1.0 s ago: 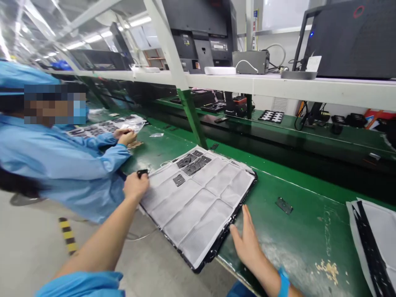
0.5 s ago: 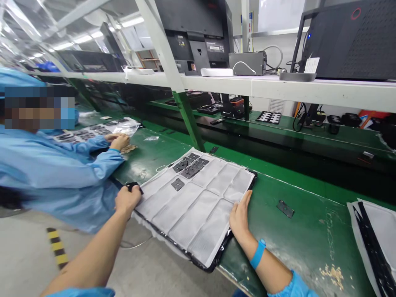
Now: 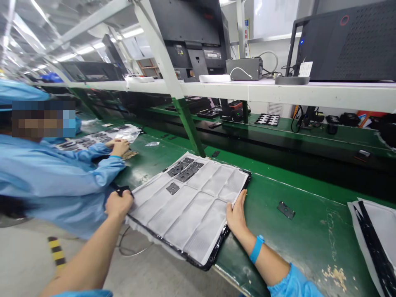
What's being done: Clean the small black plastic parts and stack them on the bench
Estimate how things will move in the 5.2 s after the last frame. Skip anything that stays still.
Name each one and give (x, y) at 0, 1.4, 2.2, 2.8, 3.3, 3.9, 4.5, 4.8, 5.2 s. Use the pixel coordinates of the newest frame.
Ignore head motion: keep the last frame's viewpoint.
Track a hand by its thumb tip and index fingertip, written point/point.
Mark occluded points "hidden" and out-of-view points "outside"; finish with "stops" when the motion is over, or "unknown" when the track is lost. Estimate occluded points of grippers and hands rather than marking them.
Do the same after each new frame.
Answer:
stack of black trays with white liner: (189, 205) (256, 191) stops
small black plastic plate: (123, 191) (331, 263) (331, 265) (329, 267) (327, 258) (326, 261) (330, 265) (341, 259) (335, 257)
left hand: (134, 180)/(126, 181) (328, 264)/(325, 278) (327, 266)/(324, 277) (325, 266)/(323, 279) (322, 256)/(317, 269) (317, 248)/(312, 265) (317, 263)/(319, 272) (321, 256)/(329, 260) (328, 250)/(329, 262)
right hand: (229, 205)/(244, 189) (343, 260)/(331, 266) (339, 267)/(330, 268) (337, 272)/(328, 270) (346, 275)/(336, 254) (339, 268)/(327, 262) (343, 268)/(332, 268) (355, 268)/(343, 259) (348, 264)/(338, 260)

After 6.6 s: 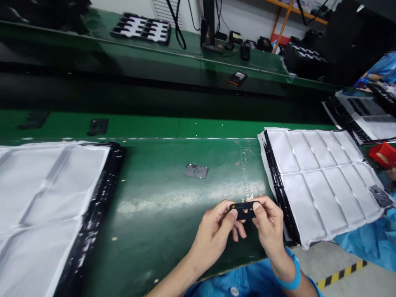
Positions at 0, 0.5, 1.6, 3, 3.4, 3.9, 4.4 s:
small black plastic plate: (244, 210) (240, 213) (239, 218) (230, 220) (230, 220) (204, 215) (190, 169)
left hand: (240, 206)/(243, 217) (236, 207)/(240, 218) (234, 210)/(238, 223) (222, 213)/(229, 227) (225, 213)/(227, 231) (196, 210)/(198, 214) (185, 163)/(186, 159)
right hand: (254, 202)/(247, 210) (251, 206)/(243, 209) (250, 213)/(241, 212) (240, 216)/(232, 215) (240, 212)/(231, 217) (220, 218)/(216, 209) (226, 214)/(220, 214)

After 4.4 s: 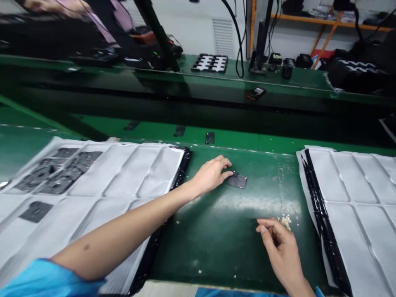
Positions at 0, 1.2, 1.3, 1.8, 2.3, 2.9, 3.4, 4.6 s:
small black plastic plate: (210, 138) (271, 228) (277, 224) (293, 224) (291, 226) (294, 221) (291, 223) (296, 221)
left hand: (228, 169)/(229, 166) (267, 224)/(264, 232) (271, 225)/(268, 234) (278, 227)/(282, 233) (277, 229)/(283, 235) (277, 222)/(283, 229) (273, 215)/(280, 230) (278, 221)/(285, 228)
right hand: (261, 225)/(255, 224) (297, 224)/(289, 213) (291, 223)/(283, 213) (289, 224)/(280, 223) (285, 226)/(276, 227) (291, 225)/(281, 223) (289, 228)/(280, 236) (293, 228)/(283, 230)

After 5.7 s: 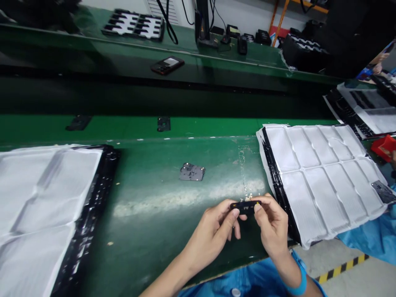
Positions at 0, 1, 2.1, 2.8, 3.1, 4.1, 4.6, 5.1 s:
small black plastic plate: (246, 207) (241, 215) (237, 216) (235, 220) (233, 223) (192, 207) (191, 180) (191, 180)
small black plastic plate: (163, 124) (163, 124) (163, 124) (163, 124) (163, 124) (163, 124) (163, 124) (211, 122)
left hand: (241, 208)/(244, 218) (235, 210)/(236, 229) (229, 209)/(232, 227) (228, 211)/(228, 232) (228, 218)/(227, 240) (188, 200)/(194, 197) (183, 174)/(186, 170) (220, 129)/(204, 121)
right hand: (256, 204)/(248, 204) (251, 207)/(247, 215) (248, 211)/(240, 213) (245, 215)/(238, 216) (245, 211)/(239, 217) (215, 221)/(214, 203) (216, 212)/(210, 202) (223, 218)/(214, 208)

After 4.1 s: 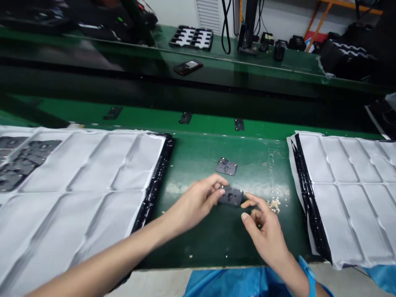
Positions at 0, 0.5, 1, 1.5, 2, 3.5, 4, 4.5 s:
small black plastic plate: (230, 196) (226, 173) stops
small black plastic plate: (239, 125) (239, 125) (248, 124) (270, 127) (305, 179) (311, 218) (303, 215) (294, 207)
left hand: (225, 190)/(229, 189) (219, 166)/(221, 164) (251, 131)/(238, 122) (257, 129)/(258, 125) (262, 175)/(261, 169) unknown
right hand: (245, 215)/(244, 198) (245, 207)/(240, 197) (250, 214)/(244, 202) (250, 219)/(247, 205) (280, 203)/(283, 186) (279, 204)/(267, 209) (283, 210)/(272, 211) (283, 209)/(275, 211)

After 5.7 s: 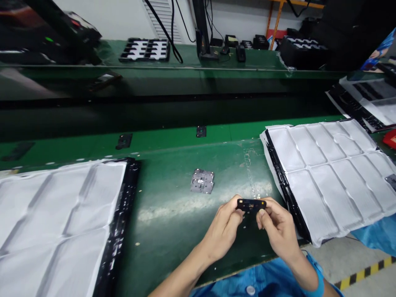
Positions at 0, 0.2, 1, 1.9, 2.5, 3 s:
left hand: (240, 207)/(240, 219) (242, 201)/(241, 219) (239, 205)/(240, 218) (244, 203)/(251, 212) (247, 204)/(251, 217) (246, 210)/(242, 230)
right hand: (261, 209)/(254, 215) (261, 209)/(256, 219) (260, 209)/(255, 219) (259, 202)/(251, 210) (260, 204)/(253, 198) (260, 205)/(256, 211)

